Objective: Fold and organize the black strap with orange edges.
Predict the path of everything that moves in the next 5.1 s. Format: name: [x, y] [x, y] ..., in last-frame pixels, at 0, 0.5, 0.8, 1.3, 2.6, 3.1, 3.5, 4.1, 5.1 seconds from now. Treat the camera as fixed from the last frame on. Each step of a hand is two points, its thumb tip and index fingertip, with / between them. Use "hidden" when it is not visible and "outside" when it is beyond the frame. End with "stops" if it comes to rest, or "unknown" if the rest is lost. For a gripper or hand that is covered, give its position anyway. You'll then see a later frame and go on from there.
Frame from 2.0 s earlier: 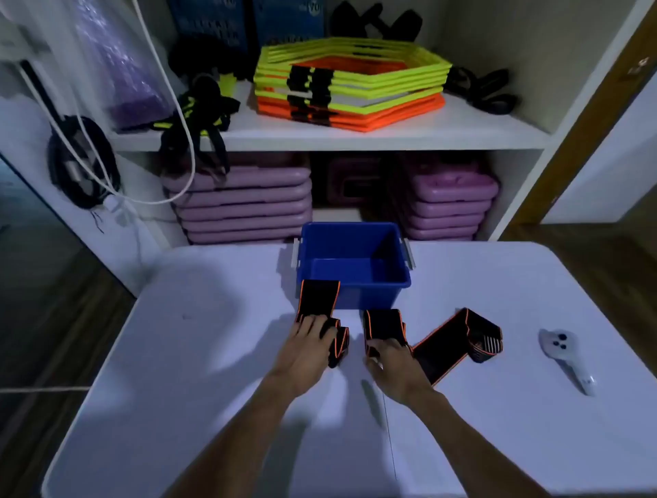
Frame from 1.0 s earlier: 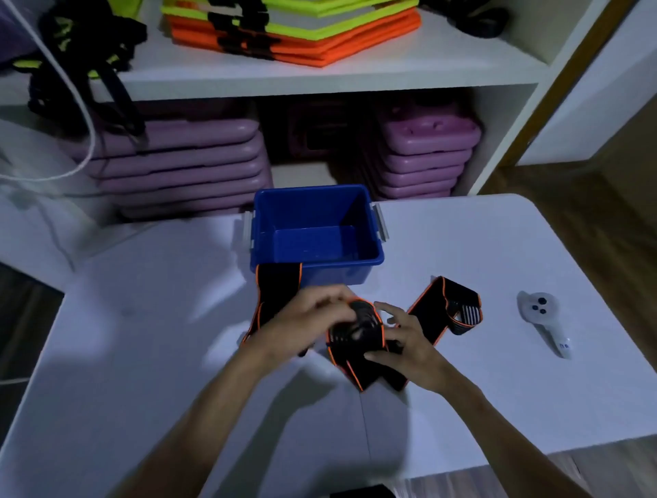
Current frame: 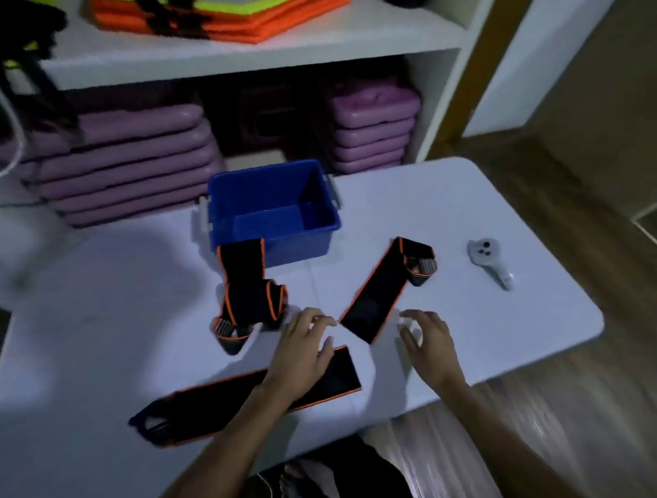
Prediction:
black strap with orange edges: [390, 282] [393, 273] [382, 291] [248, 388] [249, 398] [242, 400] [226, 403] [183, 427] [171, 428]
left hand: [329, 339]/[332, 326] [424, 294]/[414, 292] [387, 260]/[392, 262] [117, 428]/[118, 409] [134, 429]/[119, 427] [131, 424]/[131, 427] [95, 420]/[94, 411] [282, 465]/[258, 449] [248, 457]/[243, 451]
right hand: [402, 326]/[399, 316] [458, 310]/[460, 273] [402, 299]/[395, 289] [279, 356]/[300, 359] [314, 408]/[300, 380] [310, 405]/[292, 384] [298, 429]/[284, 393] [296, 437]/[265, 430] [252, 431]/[240, 428]

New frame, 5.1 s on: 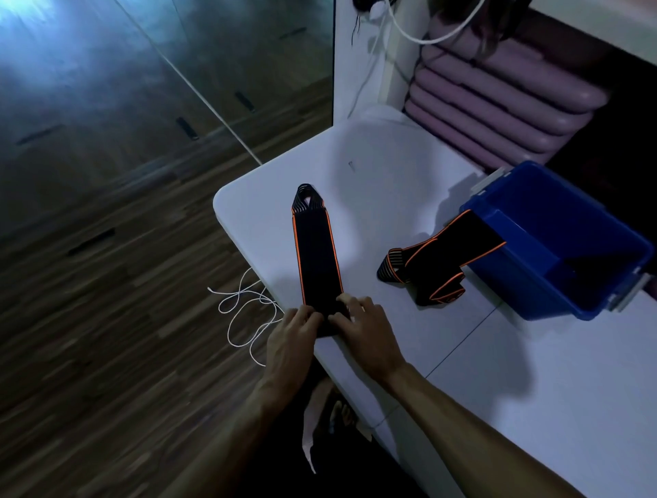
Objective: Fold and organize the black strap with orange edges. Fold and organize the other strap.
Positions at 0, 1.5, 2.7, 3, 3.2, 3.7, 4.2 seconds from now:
black strap with orange edges: [317, 262] [318, 242] [331, 220] [386, 200] [405, 197] [400, 200] [400, 200]
black strap with orange edges: [443, 249] [443, 249] [443, 249] [443, 249] [443, 249] [442, 249] [390, 281]
left hand: [320, 329]/[322, 324] [309, 274]/[306, 259] [319, 247]/[318, 215] [366, 220]/[377, 197] [380, 214]/[393, 191] [375, 286]/[390, 279] [380, 294]/[377, 294]
right hand: [337, 325]/[335, 313] [331, 271]/[331, 259] [337, 262]/[346, 232] [386, 239]/[397, 214] [402, 228]/[415, 201] [411, 304]/[418, 284] [395, 305]/[396, 290]

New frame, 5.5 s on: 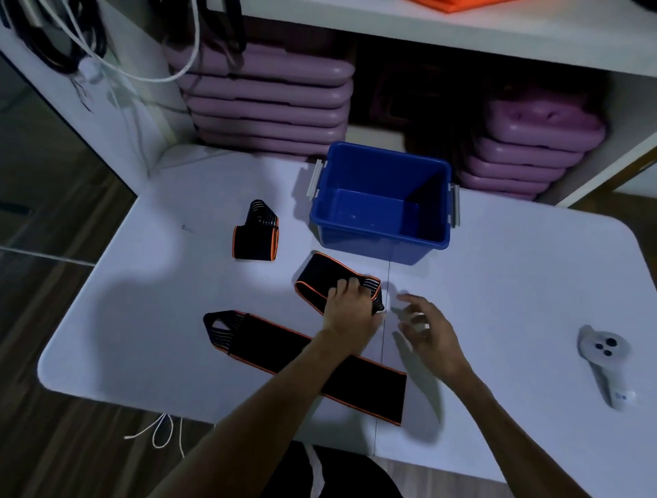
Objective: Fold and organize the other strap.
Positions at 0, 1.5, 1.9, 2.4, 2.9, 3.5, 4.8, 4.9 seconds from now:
black strap with orange edges: [331, 281] [288, 350] [286, 350] [286, 352] [278, 339] [256, 351] [250, 344] [249, 342]
left hand: [378, 310]/[362, 297] [203, 319]/[200, 319] [197, 313]/[188, 321] [196, 317]/[191, 320] [177, 306]/[183, 300] [321, 456]/[303, 417] [282, 412]/[271, 395] [273, 398]/[262, 386]
right hand: [401, 328]/[398, 302] [311, 398]/[322, 349] [323, 396]/[331, 361] [335, 398]/[326, 367] [334, 390]/[326, 352] [328, 440]/[304, 391] [297, 390]/[283, 382] [288, 381]/[279, 371]

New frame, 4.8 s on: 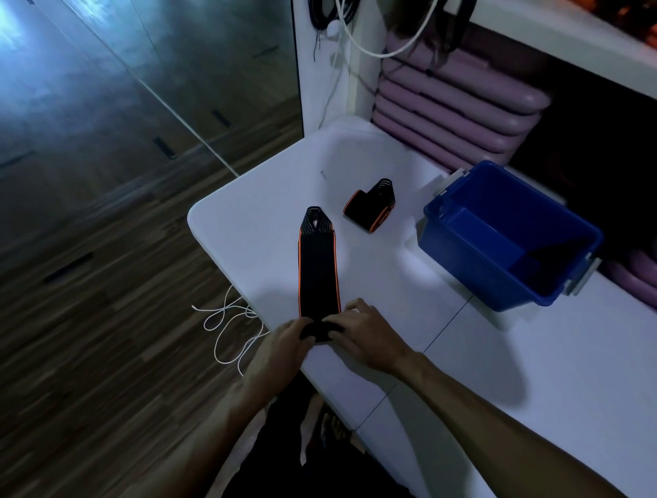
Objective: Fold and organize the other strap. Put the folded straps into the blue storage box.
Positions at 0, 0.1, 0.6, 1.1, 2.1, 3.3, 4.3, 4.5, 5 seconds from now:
black strap with orange edges: [369, 206] [369, 206] [369, 206] [369, 206] [369, 206] [369, 206] [370, 207] [373, 214] [376, 239]
black strap with orange edges: [318, 275] [318, 274] [320, 269] [317, 262] [328, 256] [502, 196] [463, 233] stops
left hand: [311, 335]/[310, 321] [311, 322]/[308, 310] [311, 329]/[307, 310] [306, 284]/[302, 280] [315, 259]/[308, 264] [490, 199]/[490, 191] [360, 193]/[353, 198] [364, 192]/[358, 213] [366, 216]/[354, 234]
right hand: [331, 329]/[325, 317] [329, 319]/[326, 309] [331, 332]/[332, 307] [328, 286]/[331, 281] [328, 264]/[338, 260] [504, 206]/[507, 196] [380, 199]/[382, 215] [383, 202]/[381, 224] [387, 225]/[395, 233]

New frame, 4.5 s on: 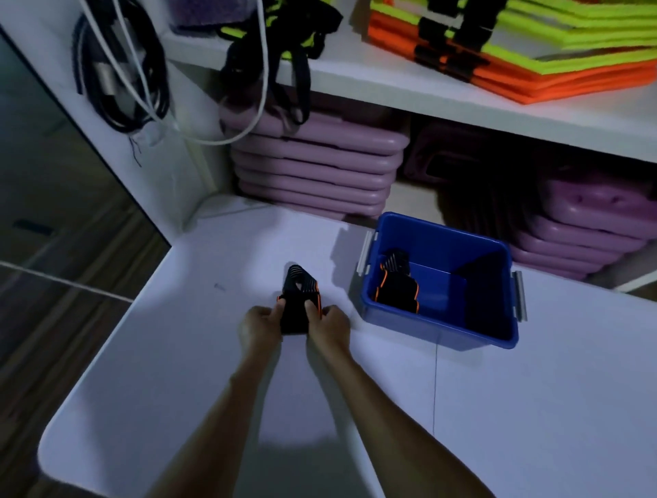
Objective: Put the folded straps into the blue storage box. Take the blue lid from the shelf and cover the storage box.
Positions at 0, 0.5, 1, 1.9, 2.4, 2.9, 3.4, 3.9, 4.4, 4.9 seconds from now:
black strap with orange edges: [299, 304] [321, 342] [473, 269] [475, 305] hidden hidden hidden hidden hidden hidden
blue lid with black handle: hidden hidden hidden hidden hidden hidden hidden outside [446, 278] [438, 275]
left hand: [282, 297]/[287, 324] [305, 339]/[301, 364] [473, 252]/[456, 260] [457, 259]/[440, 248] unknown
right hand: [310, 300]/[317, 319] [334, 340]/[344, 339] [508, 269]/[503, 272] [489, 263]/[491, 258] unknown

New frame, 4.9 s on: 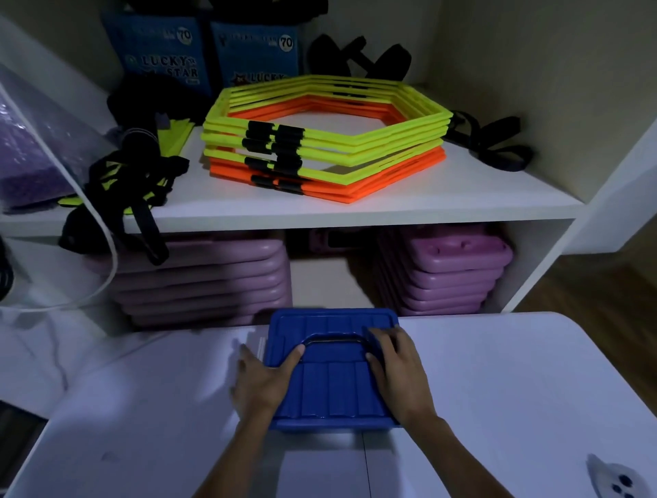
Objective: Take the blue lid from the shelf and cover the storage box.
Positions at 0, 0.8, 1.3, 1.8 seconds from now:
left hand: [303, 346]/[251, 347] [314, 352]/[286, 323] [312, 347]/[285, 332] [306, 349]/[278, 323]
right hand: [370, 356]/[370, 330] [371, 349]/[403, 341] [369, 364]/[387, 361] [352, 350]/[373, 319]

